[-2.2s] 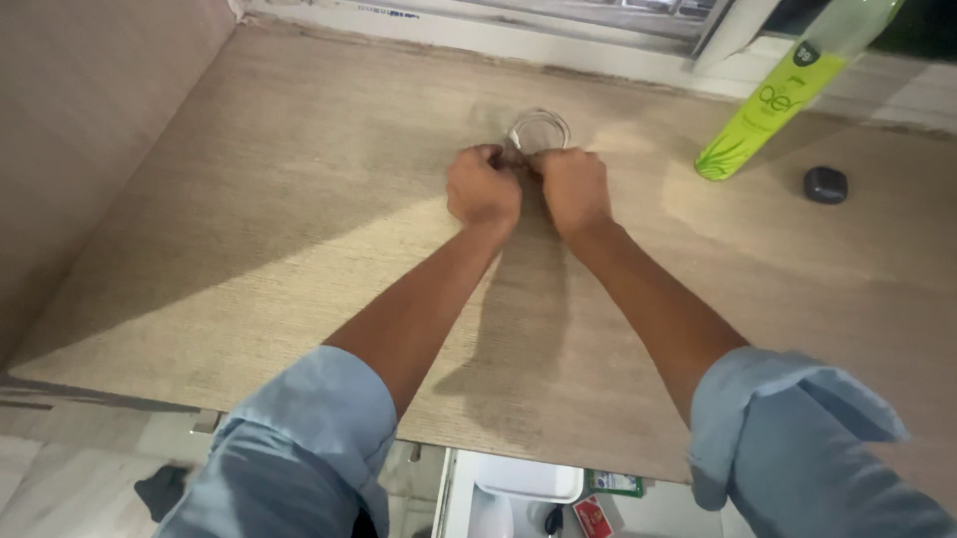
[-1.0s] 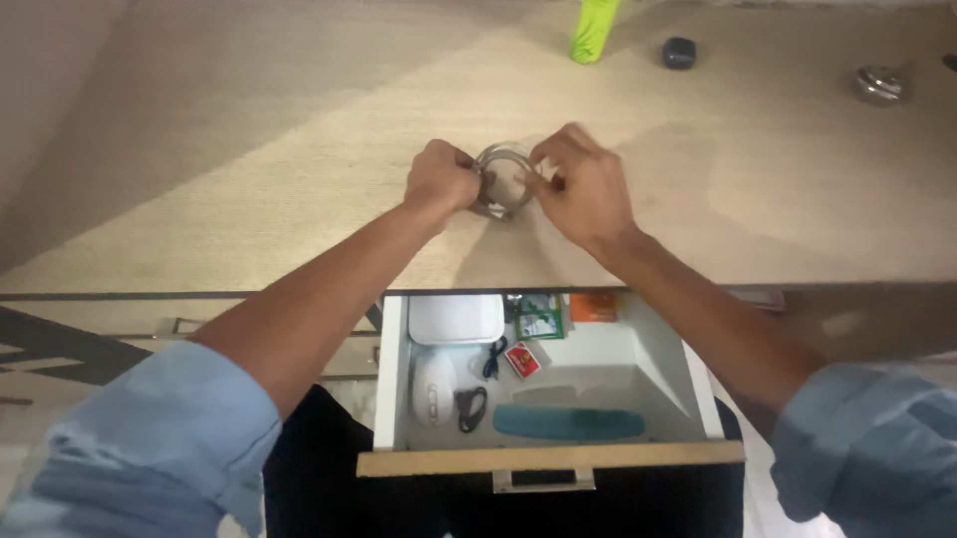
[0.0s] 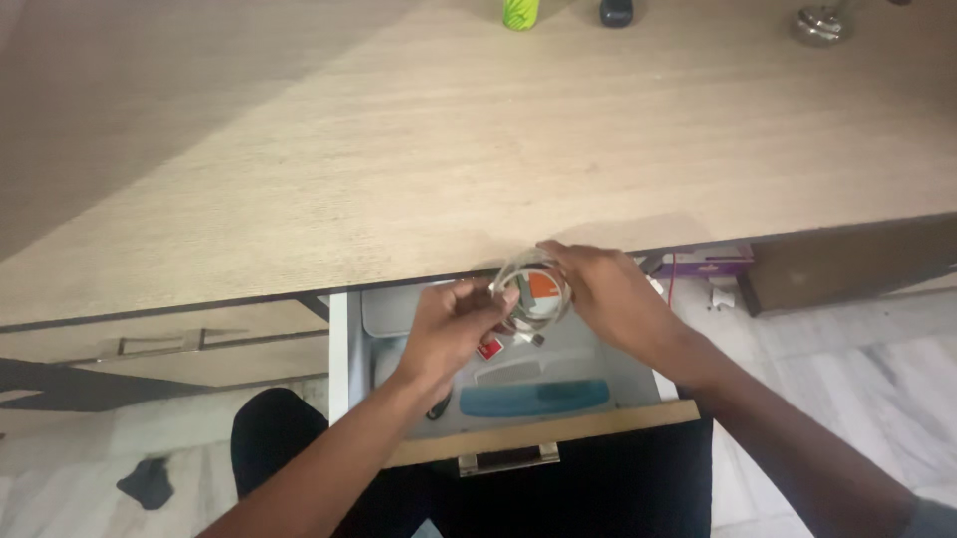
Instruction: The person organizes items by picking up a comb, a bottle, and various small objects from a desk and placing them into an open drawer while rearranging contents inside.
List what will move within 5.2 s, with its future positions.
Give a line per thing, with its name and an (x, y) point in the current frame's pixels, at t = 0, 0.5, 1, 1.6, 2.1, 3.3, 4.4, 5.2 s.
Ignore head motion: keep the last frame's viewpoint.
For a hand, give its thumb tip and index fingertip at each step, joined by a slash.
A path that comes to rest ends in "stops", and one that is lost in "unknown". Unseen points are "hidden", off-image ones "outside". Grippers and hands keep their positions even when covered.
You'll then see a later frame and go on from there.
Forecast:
coiled grey cable: (531, 293) (556, 327) (562, 306) (553, 308) (557, 336) (572, 321) stops
green air freshener can: (520, 12) (520, 12) (520, 12) (520, 12) (520, 12) (520, 12) outside (596, 32)
left hand: (511, 300)/(516, 295) (529, 333)/(532, 329) (549, 307)/(541, 306) (534, 304)/(537, 306) (545, 303)/(550, 306) (511, 30)/(507, 31) outside (577, 110)/(592, 40)
right hand: (560, 272)/(538, 237) (588, 320)/(570, 281) (580, 306)/(583, 306) (569, 320)/(577, 319) (571, 304)/(569, 304) (546, 5)/outside outside (575, 87)/outside

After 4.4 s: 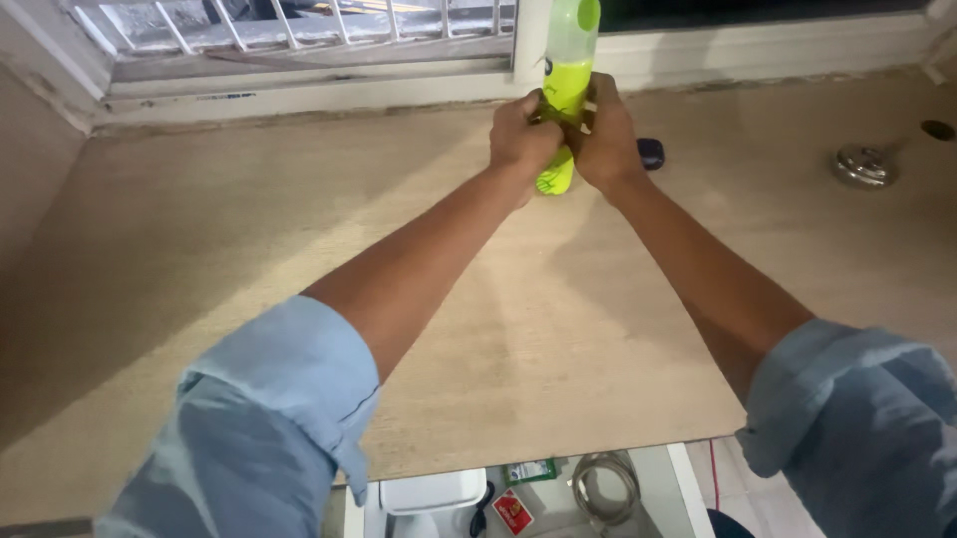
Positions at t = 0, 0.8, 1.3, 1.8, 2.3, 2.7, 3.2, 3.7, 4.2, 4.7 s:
green air freshener can: (565, 90) (558, 352) outside outside (619, 524) (621, 468) (607, 439) (604, 433) (607, 432) (615, 498)
left hand: (555, 131)/(563, 105) (584, 288)/(596, 214) (613, 532)/(615, 406) outside/(624, 537) (601, 489)/(633, 468) (594, 432)/(589, 422) (610, 432)/(598, 427) (608, 440)/(603, 439) (600, 459)/(591, 425) (646, 459)/(663, 446)
right hand: (562, 127)/(578, 80) (582, 259)/(668, 128) (617, 527)/(732, 380) outside outside/(651, 490) (619, 499)/(648, 435) (605, 504)/(621, 433) (619, 510)/(621, 458) (626, 492)/(629, 489) (708, 449)/(702, 449)

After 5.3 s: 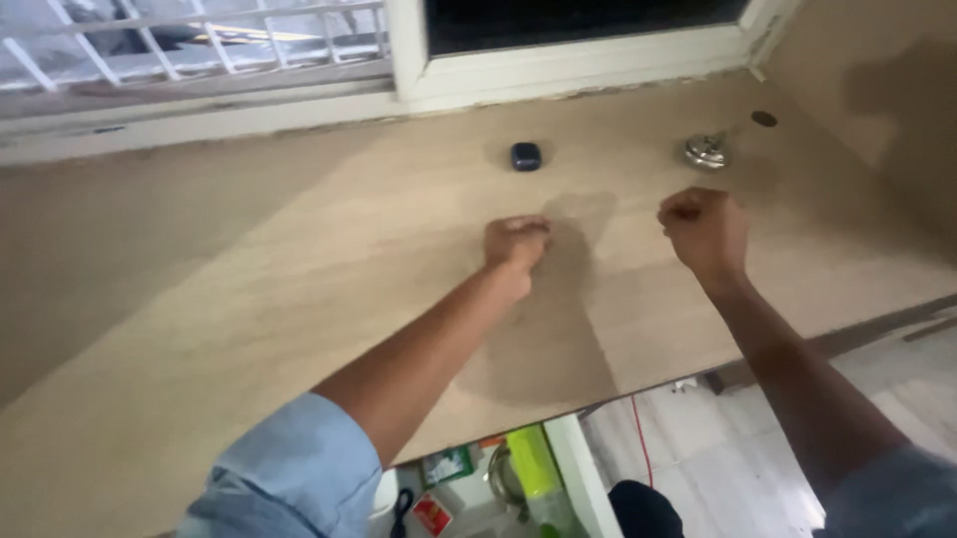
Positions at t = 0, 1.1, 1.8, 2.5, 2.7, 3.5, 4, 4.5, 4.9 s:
dark blue earbud case: (525, 157) (535, 174) (489, 231) (468, 432) (469, 468) (485, 431) (486, 429) (484, 418) (484, 434)
left hand: (543, 234)/(549, 225) (523, 195)/(532, 183) (490, 241)/(478, 218) (457, 430)/(458, 411) (463, 463)/(465, 441) (478, 443)/(486, 431) (478, 452)/(481, 434) (483, 429)/(490, 421) (519, 459)/(530, 449)
right hand: (662, 215)/(662, 210) (543, 194)/(535, 163) (505, 239)/(497, 209) (488, 439)/(468, 393) (486, 481)/(470, 430) (493, 457)/(485, 422) (503, 445)/(488, 418) (505, 426)/(503, 419) (520, 450)/(514, 441)

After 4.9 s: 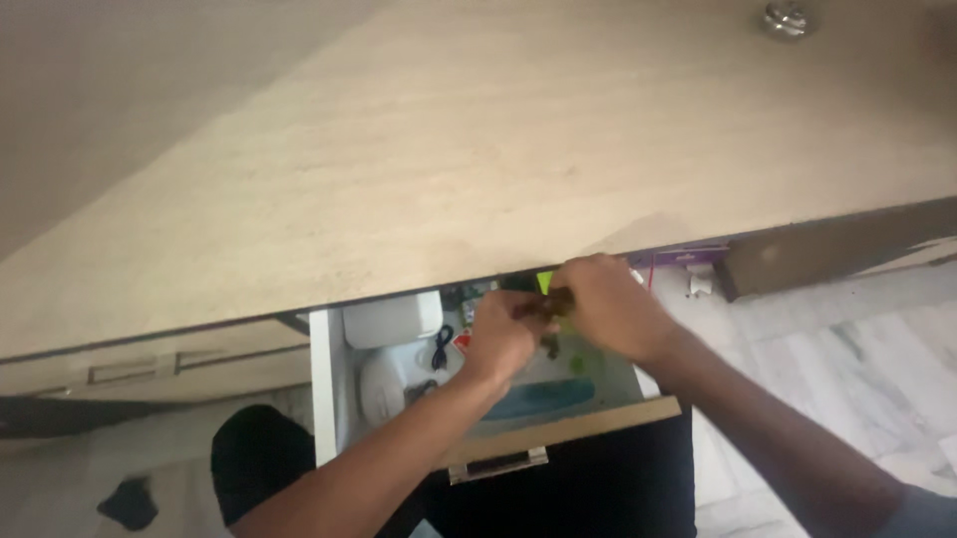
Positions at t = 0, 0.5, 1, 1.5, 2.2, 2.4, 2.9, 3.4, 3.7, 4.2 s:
round steel padlock: (787, 21) (787, 21) (787, 21) (787, 21) (746, 59) (730, 65) (678, 79) (570, 143) (510, 214) (481, 322)
left hand: (550, 318)/(561, 312) (652, 172)/(672, 167) (682, 98)/(691, 86) (750, 26)/(736, 39) (724, 72)/(716, 40) (704, 72)/(701, 50) (652, 78)/(646, 51) (551, 148)/(553, 132) (495, 218)/(498, 198) (469, 340)/(471, 309)
right hand: (556, 306)/(550, 299) (696, 164)/(685, 156) (792, 116)/(822, 95) (770, 94)/(850, 3) (740, 99)/(769, 42) (724, 99)/(748, 54) (677, 104)/(683, 73) (580, 170)/(576, 128) (518, 236)/(510, 202) (491, 350)/(478, 316)

